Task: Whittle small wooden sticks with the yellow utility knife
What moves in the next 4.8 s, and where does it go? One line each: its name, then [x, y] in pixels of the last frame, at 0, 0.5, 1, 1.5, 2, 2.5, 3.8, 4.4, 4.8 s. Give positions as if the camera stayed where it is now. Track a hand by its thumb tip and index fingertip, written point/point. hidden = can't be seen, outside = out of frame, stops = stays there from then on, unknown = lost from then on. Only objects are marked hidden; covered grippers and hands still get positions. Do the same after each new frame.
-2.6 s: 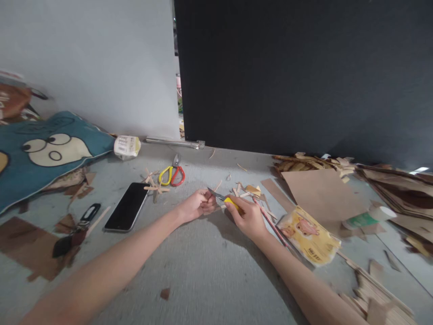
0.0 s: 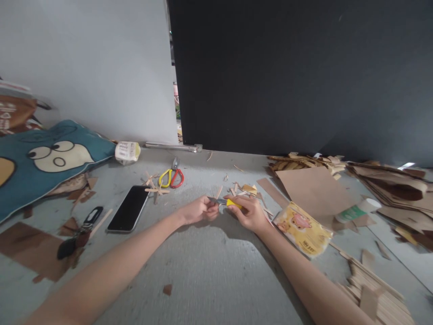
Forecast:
yellow utility knife: [230, 203] [230, 204] [231, 203] [231, 202] [231, 201] [229, 199] [234, 194] [233, 193] [229, 198]
small wooden stick: [219, 195] [219, 195] [219, 194] [216, 192] [219, 192] [217, 189] [213, 185] stops
left hand: [213, 217]/[206, 210] [214, 217]/[210, 213] [215, 216]/[207, 213] [211, 215]/[207, 210] [214, 216]/[209, 211] [213, 213]/[207, 208] [213, 189]/[205, 197] stops
right hand: [228, 205]/[222, 199] [229, 206]/[223, 200] [230, 205]/[224, 199] [230, 203]/[224, 198] [229, 204]/[223, 197] [228, 202]/[225, 195] [235, 195]/[232, 195] [233, 195]/[231, 194] [229, 199]/[225, 198]

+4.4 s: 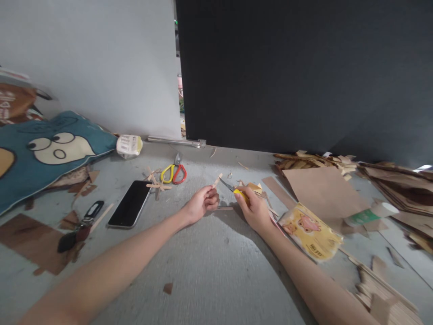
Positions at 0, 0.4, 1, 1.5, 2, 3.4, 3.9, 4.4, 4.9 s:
yellow utility knife: [237, 191] [233, 197] [233, 196] [233, 199] [233, 197] stops
left hand: [214, 186]/[207, 195] [216, 186]/[208, 196] [218, 189]/[211, 197] [221, 192]/[213, 198] [220, 201]/[215, 202] [221, 190]/[216, 191] stops
right hand: [237, 193]/[235, 192] [232, 198]/[228, 196] [233, 198]/[227, 193] [232, 199]/[227, 198] [232, 199]/[226, 198] [234, 196]/[228, 194] stops

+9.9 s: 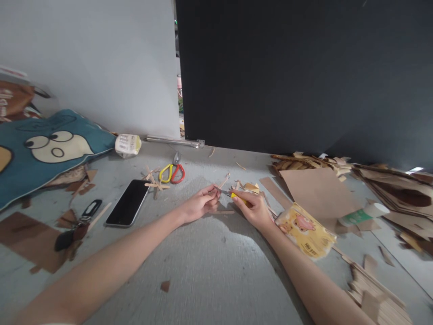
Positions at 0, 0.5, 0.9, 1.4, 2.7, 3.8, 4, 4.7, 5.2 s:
yellow utility knife: [234, 195] [235, 196] [235, 196] [233, 196] [237, 189] [240, 187] [240, 188] [230, 195] [231, 195]
small wooden stick: [222, 183] [222, 183] [222, 183] [222, 186] [218, 182] [214, 182] [212, 181] [215, 182] [219, 183]
left hand: [221, 191]/[217, 196] [221, 191]/[216, 196] [221, 191]/[216, 195] [221, 192]/[216, 199] [218, 190]/[214, 194] [212, 185]/[205, 193] [211, 185]/[204, 192] [217, 189]/[214, 191] [220, 190]/[217, 193]
right hand: [233, 197]/[227, 195] [235, 197]/[228, 196] [234, 197]/[228, 196] [233, 197]/[227, 196] [236, 193]/[234, 184] [242, 189]/[238, 191] [236, 193]/[238, 184] [229, 198]/[227, 194] [230, 197]/[226, 196]

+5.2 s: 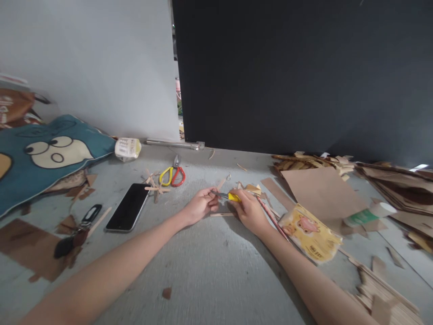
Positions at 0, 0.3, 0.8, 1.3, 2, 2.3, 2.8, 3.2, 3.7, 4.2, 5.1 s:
small wooden stick: [220, 185] [220, 187] [221, 189] [222, 188] [220, 187] [223, 190] [224, 190] [220, 188] [223, 191] [224, 195] [223, 196]
left hand: [221, 193]/[218, 195] [221, 195]/[217, 196] [218, 198]/[215, 198] [220, 198]/[217, 198] [219, 203]/[217, 199] [220, 206]/[218, 205] [225, 202]/[219, 206] [221, 205]/[217, 204] [224, 205]/[223, 204] [226, 207]/[228, 204] [225, 211]/[223, 209]

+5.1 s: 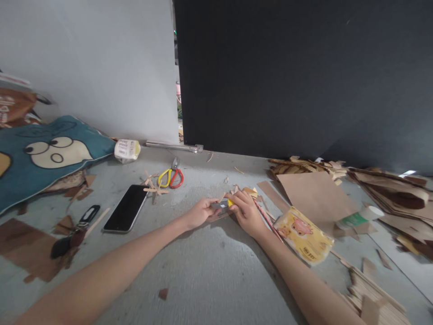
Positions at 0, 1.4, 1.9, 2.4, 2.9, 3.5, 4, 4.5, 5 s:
yellow utility knife: [230, 203] [230, 200] [230, 200] [230, 200] [230, 201] [229, 199] [229, 201] [234, 193] [231, 199]
small wooden stick: [221, 198] [218, 195] [218, 194] [220, 194] [219, 196] [219, 192] [219, 195] [211, 190] [218, 191]
left hand: [223, 212]/[221, 211] [214, 214]/[211, 211] [212, 215]/[210, 212] [218, 213]/[213, 213] [220, 212]/[216, 212] [213, 213]/[211, 210] [223, 208]/[218, 208] [215, 206]/[207, 209] [213, 212]/[212, 210]
right hand: [230, 205]/[220, 197] [230, 202]/[220, 194] [231, 201]/[221, 194] [229, 203]/[220, 194] [229, 202]/[220, 194] [230, 200]/[221, 193] [228, 202]/[220, 194] [238, 193]/[231, 190] [233, 202]/[223, 194]

